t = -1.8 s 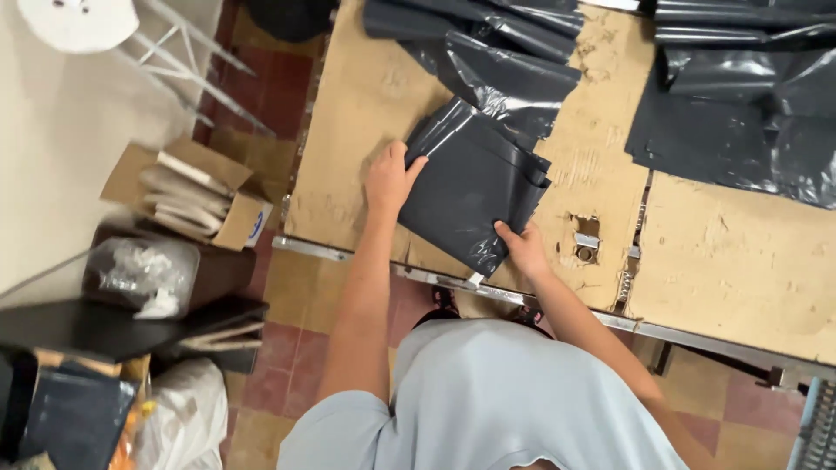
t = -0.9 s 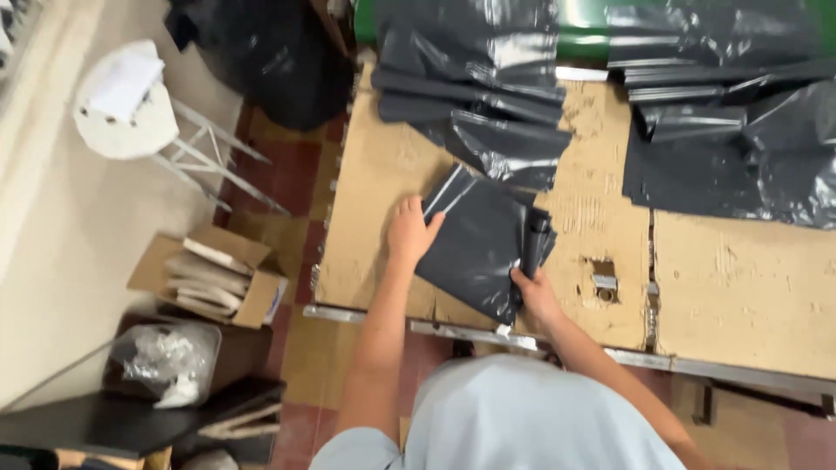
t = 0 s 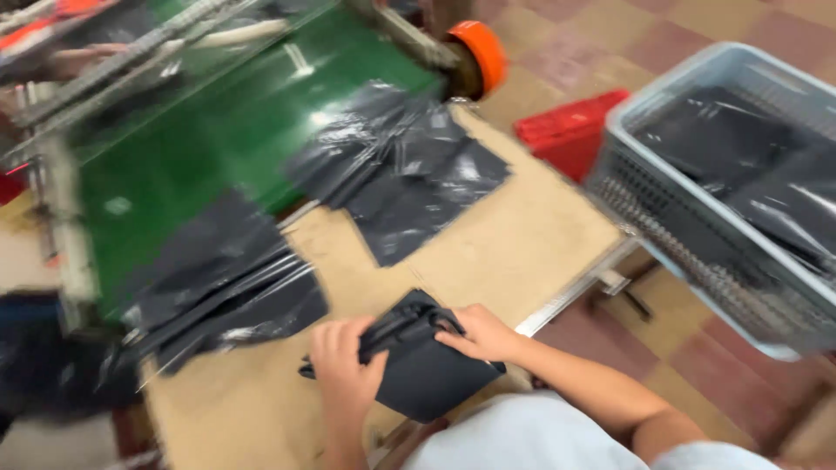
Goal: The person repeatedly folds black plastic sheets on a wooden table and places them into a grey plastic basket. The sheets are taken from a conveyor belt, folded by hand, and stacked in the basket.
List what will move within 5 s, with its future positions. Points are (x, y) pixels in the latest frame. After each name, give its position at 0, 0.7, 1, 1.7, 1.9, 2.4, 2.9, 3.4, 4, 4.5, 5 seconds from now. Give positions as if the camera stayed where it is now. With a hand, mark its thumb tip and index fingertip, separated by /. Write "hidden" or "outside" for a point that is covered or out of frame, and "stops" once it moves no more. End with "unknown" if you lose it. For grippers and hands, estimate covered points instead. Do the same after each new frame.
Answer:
black plastic sheet: (222, 285) (222, 285) (222, 285) (203, 292) (178, 305) (208, 351) (236, 412) (223, 443) (257, 379) (260, 380) (295, 428)
left hand: (378, 357)/(375, 328) (483, 297)/(476, 296) (445, 335)/(440, 335) (290, 408)/(294, 403) (288, 381)/(291, 376) (286, 398)/(297, 393) outside outside (199, 409)/(189, 406) (256, 376)/(264, 366) outside/(231, 464)
right hand: (438, 333)/(450, 330) (810, 147)/(814, 146) unknown

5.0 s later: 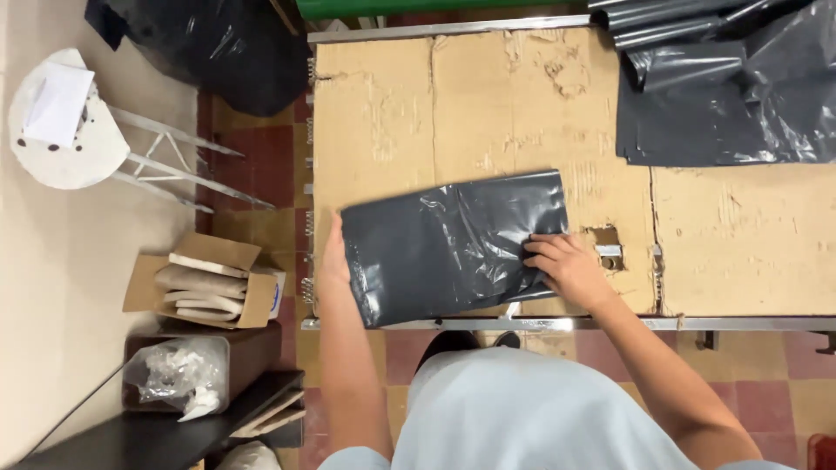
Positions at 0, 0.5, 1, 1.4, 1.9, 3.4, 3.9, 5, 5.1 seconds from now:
black plastic sheet: (455, 245) (466, 244) (477, 179) (486, 182) (501, 192) (456, 218) stops
black plastic sheet: (731, 81) (731, 81) (731, 81) (731, 81) (731, 81) (752, 164) (749, 212) (771, 265) (821, 295)
left hand: (327, 213)/(343, 219) (471, 180)/(477, 158) (453, 211)/(435, 170) (430, 283)/(426, 258) (429, 198)/(423, 189) (609, 238)/(589, 225) (736, 223)/(696, 193) (630, 351)/(644, 329) (618, 350)/(631, 340)
right hand: (543, 265)/(533, 260) (506, 183)/(509, 165) (464, 176)/(464, 155) (463, 268)/(463, 225) (546, 233)/(536, 231) (800, 265)/(793, 254) (810, 306)/(821, 303) (806, 337)/(793, 327) outside

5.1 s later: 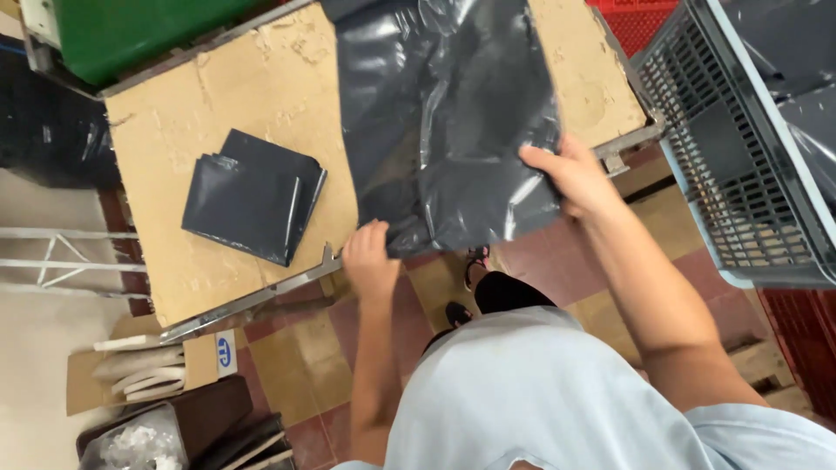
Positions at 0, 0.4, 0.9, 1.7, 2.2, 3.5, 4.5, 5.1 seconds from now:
black plastic sheet: (451, 117) (470, 106) (434, 57) (444, 56) (448, 61) (490, 95) (413, 118) (251, 169)
left hand: (389, 243)/(387, 228) (362, 228)/(389, 197) (335, 65)/(333, 89) (436, 42)/(425, 13) (335, 40)/(386, 42) (424, 54)/(443, 98) (194, 171)/(182, 166) (192, 162)/(192, 163)
right hand: (519, 156)/(524, 153) (616, 117)/(623, 120) outside outside outside (520, 145)/(511, 145) (446, 91)/(459, 97) (286, 140)/(285, 142)

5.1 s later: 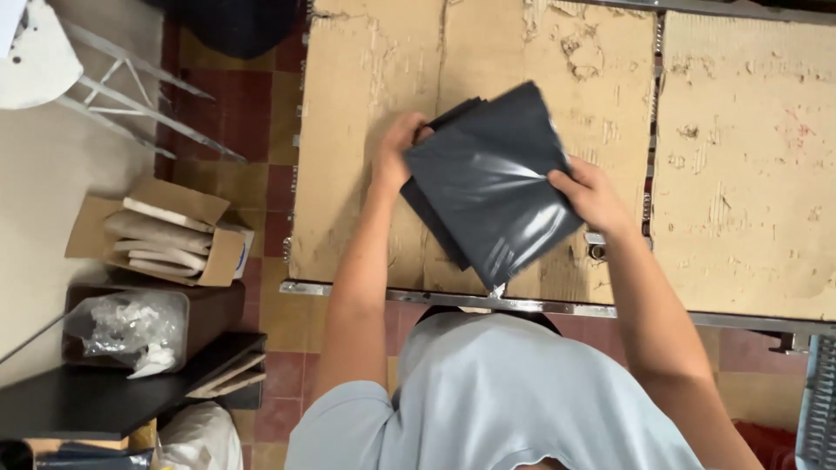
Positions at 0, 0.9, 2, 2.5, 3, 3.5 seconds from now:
black plastic sheet: (460, 193) (482, 182) outside outside outside outside
black plastic sheet: (496, 183) (490, 179) outside outside outside outside
left hand: (424, 133)/(420, 131) (454, 150)/(427, 125) outside outside outside outside
right hand: (555, 174)/(551, 175) (447, 270)/(442, 238) outside outside outside outside

